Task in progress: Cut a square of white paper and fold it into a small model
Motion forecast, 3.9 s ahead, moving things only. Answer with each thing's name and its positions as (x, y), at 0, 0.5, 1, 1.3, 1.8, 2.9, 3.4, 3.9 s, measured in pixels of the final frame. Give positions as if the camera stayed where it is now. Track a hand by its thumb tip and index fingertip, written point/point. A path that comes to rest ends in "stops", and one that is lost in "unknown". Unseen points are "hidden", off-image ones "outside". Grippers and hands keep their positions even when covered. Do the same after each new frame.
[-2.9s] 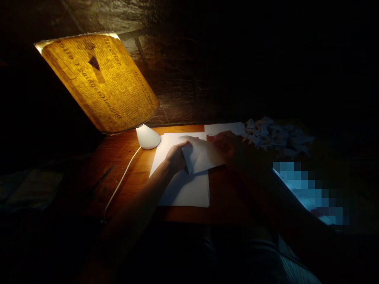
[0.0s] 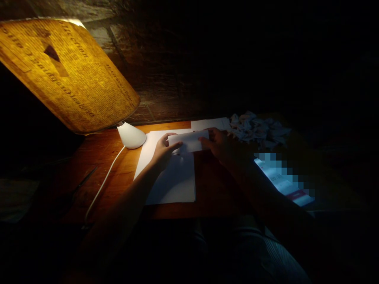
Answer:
small white paper square: (188, 142) (189, 139) (191, 154) (189, 149) (191, 144) (185, 148) stops
left hand: (185, 143)/(177, 136) (183, 139)/(180, 137) (189, 145)/(183, 146) (186, 140)/(183, 146) (189, 141)/(185, 150) (183, 143)/(191, 139) stops
right hand: (198, 137)/(203, 133) (200, 136)/(203, 136) (193, 146)/(195, 138) (186, 152)/(190, 147) (188, 149)/(191, 146) (179, 154)/(180, 149) (179, 156)/(181, 148) (179, 157)/(180, 147)

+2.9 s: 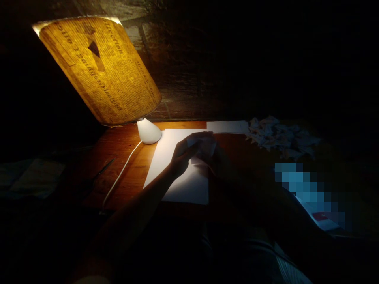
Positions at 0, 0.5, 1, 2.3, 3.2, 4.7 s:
small white paper square: (203, 148) (201, 148) (201, 149) (198, 150) (204, 156) (205, 159)
left hand: (203, 143)/(210, 140) (198, 142)/(206, 141) (198, 142)/(207, 141) (198, 137)/(196, 147) (205, 140)/(201, 152) (205, 143)/(199, 155)
right hand: (196, 154)/(196, 149) (194, 156)/(197, 148) (194, 157)/(196, 147) (197, 147)/(201, 149) (205, 141)/(207, 142) (210, 136)/(212, 143)

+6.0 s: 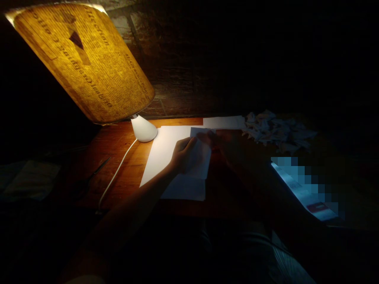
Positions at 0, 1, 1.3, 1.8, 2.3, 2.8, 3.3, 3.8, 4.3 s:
small white paper square: (200, 153) (196, 145) (195, 144) (196, 144) (188, 138) stops
left hand: (199, 136)/(195, 149) (192, 131)/(188, 145) (190, 131)/(187, 144) (194, 134)/(194, 146) (189, 131)/(186, 144) (189, 132)/(187, 144) (184, 130)/(184, 142) stops
right hand: (205, 130)/(206, 143) (191, 149)/(194, 152) (189, 152)/(194, 151) (191, 152)/(197, 153) (190, 148)/(197, 154) (190, 149)/(195, 154) (189, 158)/(193, 157) (188, 157)/(193, 156) (188, 156)/(195, 160)

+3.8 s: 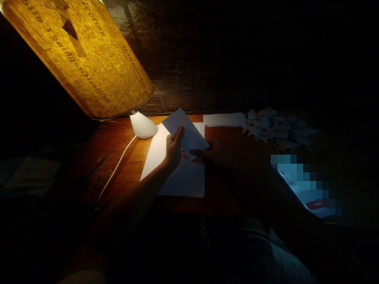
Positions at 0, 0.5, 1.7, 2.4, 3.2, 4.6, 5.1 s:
small white paper square: (186, 134) (186, 135) (188, 136) (203, 154) (200, 148) (185, 135) (183, 134)
left hand: (183, 125)/(183, 138) (184, 125)/(183, 138) (190, 130)/(187, 140) (207, 148)/(204, 153) (204, 143)/(201, 147) (185, 127)/(183, 135) (185, 127)/(184, 134)
right hand: (188, 154)/(192, 153) (187, 153)/(194, 156) (190, 151)/(192, 155) (198, 134)/(205, 140) (204, 128)/(209, 143) (194, 140)/(202, 152) (194, 141)/(204, 152)

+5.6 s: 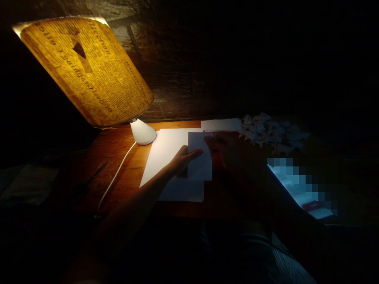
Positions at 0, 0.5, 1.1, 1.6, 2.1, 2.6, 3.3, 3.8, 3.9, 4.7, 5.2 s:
small white paper square: (200, 156) (200, 159) (196, 150) (188, 144) (192, 154) (193, 153) (192, 155) (191, 152) (191, 153) stops
left hand: (204, 151)/(202, 153) (205, 153)/(202, 155) (199, 145)/(197, 148) (168, 127)/(168, 135) (195, 149)/(199, 148) (192, 151)/(199, 150) (193, 154)/(198, 150) (192, 154)/(198, 151) (192, 153)/(198, 151) (189, 157)/(194, 145) (194, 154)/(190, 139)
right hand: (204, 135)/(212, 147) (206, 135)/(213, 145) (201, 138)/(205, 142) (198, 147)/(201, 145) (200, 152)/(202, 150) (198, 157)/(198, 154) (199, 161)/(201, 158) (197, 167)/(200, 157) (196, 167)/(200, 157) (199, 165)/(208, 165) (200, 164)/(208, 161)

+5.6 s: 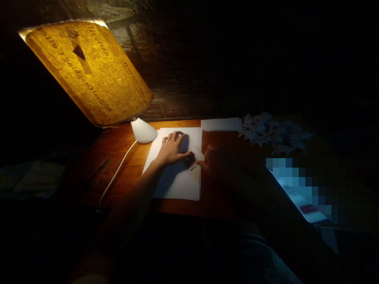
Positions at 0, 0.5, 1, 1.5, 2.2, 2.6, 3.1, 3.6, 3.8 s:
small white paper square: (188, 149) (189, 148) (193, 149) (194, 148) (193, 150) (193, 150) (199, 129) (200, 145) (200, 142)
left hand: (192, 153)/(187, 136) (193, 150)/(186, 137) (190, 148)/(190, 149) (191, 150)/(192, 149) (197, 149)/(192, 153) (200, 157)/(196, 155) (191, 138)/(184, 140) (193, 143)/(187, 143) (193, 143)/(188, 142)
right hand: (199, 162)/(207, 161) (197, 161)/(202, 151) (199, 159)/(201, 149) (196, 156)/(198, 144) (198, 152)/(196, 140) (196, 149)/(193, 141) (201, 139)/(204, 136) (201, 144)/(199, 143) (204, 141)/(203, 139)

